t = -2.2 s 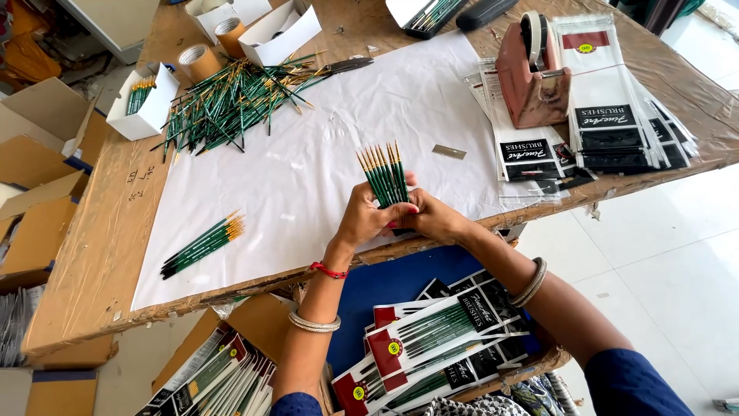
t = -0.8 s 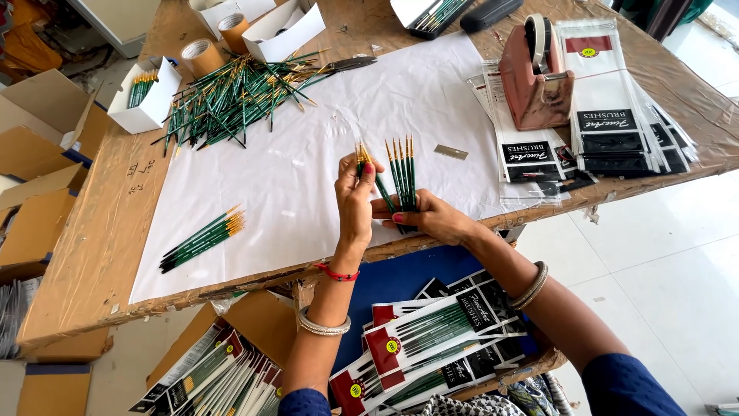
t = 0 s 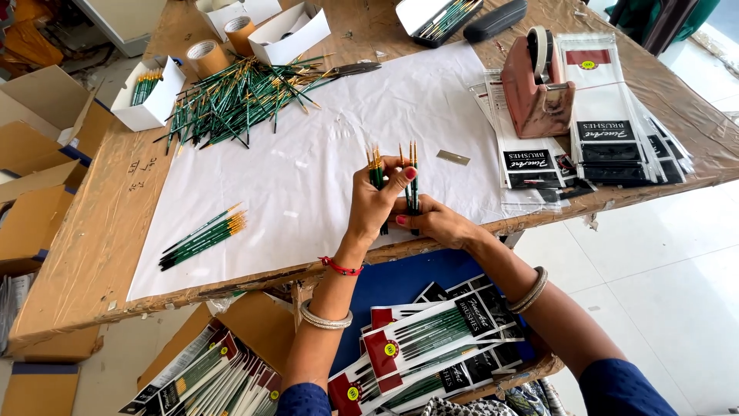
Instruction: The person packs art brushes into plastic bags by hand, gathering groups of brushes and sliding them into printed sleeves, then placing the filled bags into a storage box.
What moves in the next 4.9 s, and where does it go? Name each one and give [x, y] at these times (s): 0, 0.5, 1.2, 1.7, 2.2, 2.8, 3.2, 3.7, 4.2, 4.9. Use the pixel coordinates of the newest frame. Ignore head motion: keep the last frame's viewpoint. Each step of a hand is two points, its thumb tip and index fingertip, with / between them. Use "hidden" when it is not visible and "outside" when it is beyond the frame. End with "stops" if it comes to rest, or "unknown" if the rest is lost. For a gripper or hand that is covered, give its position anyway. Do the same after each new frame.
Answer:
bunch of green paintbrushes: [386, 185] [360, 195] [306, 200] [294, 192] [308, 192] stops
single green paintbrush: hidden [427, 187] [379, 149] [370, 174] [370, 174] [370, 174] [370, 174] [370, 174] [370, 174] [375, 183]
blue tray with brown taped rim: [431, 332] [431, 332] [431, 332] [431, 332] [446, 326] [439, 322] [428, 326] [435, 332] stops
left hand: [404, 167]/[406, 168] [371, 182]/[371, 201] [330, 196]/[309, 185] [318, 187]/[301, 171] [279, 334]/[279, 326] [326, 355]/[324, 357] [311, 340]/[306, 325] [272, 242]/[272, 233] [279, 225]/[275, 223] [256, 247]/[252, 241]
right hand: [397, 221]/[383, 219] [400, 224]/[380, 211] [392, 174]/[394, 164] [405, 294]/[389, 264] [548, 298]/[548, 292] [536, 302]/[543, 293] [546, 290]/[546, 271] [547, 298]/[542, 282] [507, 252]/[498, 236] [375, 193]/[391, 195]

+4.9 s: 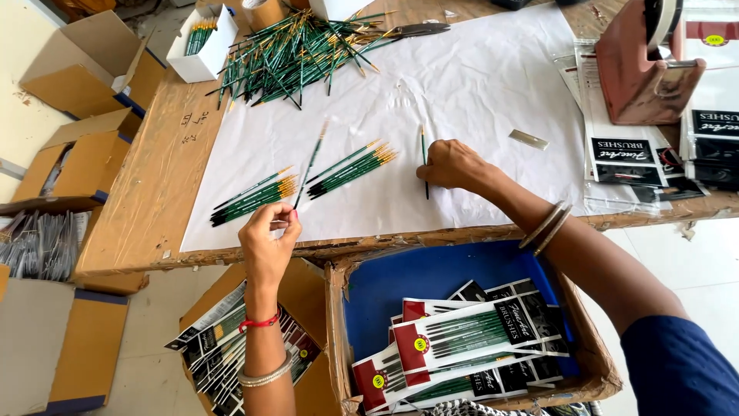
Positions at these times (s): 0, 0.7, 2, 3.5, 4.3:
bunch of green paintbrushes: [350, 171] [350, 171] [370, 167] [610, 212] [730, 133]
single green paintbrush: [424, 159] [375, 171] [451, 104] stops
printed plastic brush sleeve: hidden hidden hidden [726, 101] [697, 63]
left hand: [297, 215]/[294, 209] [360, 204]/[354, 198] [367, 168]/[366, 163] [577, 162]/[580, 155] [698, 45]/[723, 27]
right hand: [422, 170]/[439, 174] [371, 193]/[360, 173] [452, 254]/[440, 226] [676, 158]/[652, 201] [705, 131]/[698, 115]

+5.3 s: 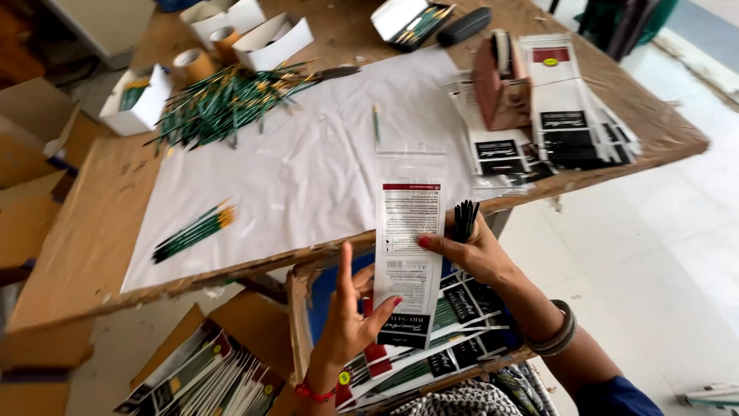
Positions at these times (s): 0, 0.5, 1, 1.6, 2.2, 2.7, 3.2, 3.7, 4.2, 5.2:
bunch of green paintbrushes: [464, 225] [399, 253] [443, 272] hidden hidden hidden hidden hidden hidden hidden
printed plastic brush sleeve: [409, 254] [358, 294] [368, 292] [348, 303] [412, 305] [444, 300] [422, 307] [421, 317] [414, 313] [426, 329]
printed plastic brush sleeve: hidden hidden hidden hidden [367, 292] [336, 294] [391, 277] [385, 283] [380, 284] [379, 300]
left hand: [393, 299]/[338, 242] [368, 303]/[348, 272] [378, 311]/[377, 296] [369, 300]/[360, 285] [397, 312]/[379, 309] [354, 306]/[345, 266] [399, 283]/[408, 275] [410, 300]/[413, 285] [387, 300]/[391, 278] [389, 319]/[385, 309]
right hand: [423, 242]/[422, 240] [362, 262]/[376, 271] [432, 264]/[421, 291] [340, 281]/[324, 259] [422, 335]/[416, 320] [438, 317]/[431, 309] [453, 265]/[446, 260] [413, 294]/[404, 276] [462, 279]/[450, 258] [441, 296]/[441, 292]

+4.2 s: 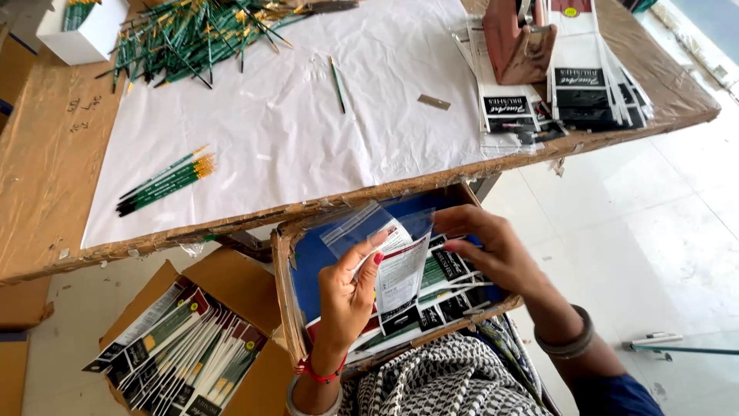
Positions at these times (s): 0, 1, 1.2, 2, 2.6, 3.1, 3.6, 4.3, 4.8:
bunch of green paintbrushes: [165, 183] [165, 183] [165, 183] [165, 183] [165, 183] [191, 166] [392, 130] [308, 177] hidden
printed plastic brush sleeve: [402, 272] [411, 288] [407, 274] [381, 251] stops
printed plastic brush sleeve: [372, 240] [369, 257] [361, 254] [355, 322] [334, 321] [336, 340] [306, 299] [329, 227] [357, 239]
left hand: [378, 256]/[383, 235] [378, 275]/[375, 266] [369, 270]/[363, 263] [353, 303]/[346, 280] [336, 329]/[326, 316] [335, 356]/[334, 330] [312, 310]/[302, 297] [330, 221]/[317, 207] [333, 234]/[322, 222]
right hand: [454, 239]/[443, 217] [430, 256]/[431, 251] [415, 280]/[412, 254] [363, 291]/[367, 280] [220, 232]/[235, 217] [187, 193]/[188, 176] [379, 108]/[388, 120] [273, 145]/[280, 137] [376, 285]/[367, 273]

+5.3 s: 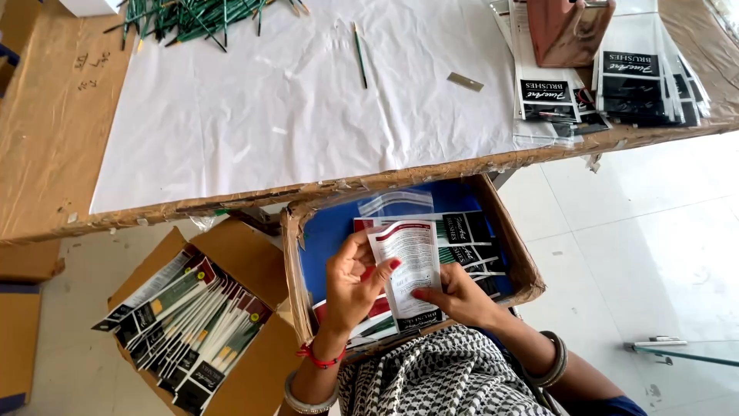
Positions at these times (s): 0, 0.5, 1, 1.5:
printed plastic brush sleeve: [408, 266] [405, 271] [418, 261] [421, 282]
left hand: [397, 262]/[389, 234] [392, 240]/[399, 224] [400, 254]/[412, 239] [410, 263]/[415, 247]
right hand: [413, 299]/[406, 293] [416, 234]/[414, 218] [497, 176]/[490, 173] [412, 257]/[406, 233]

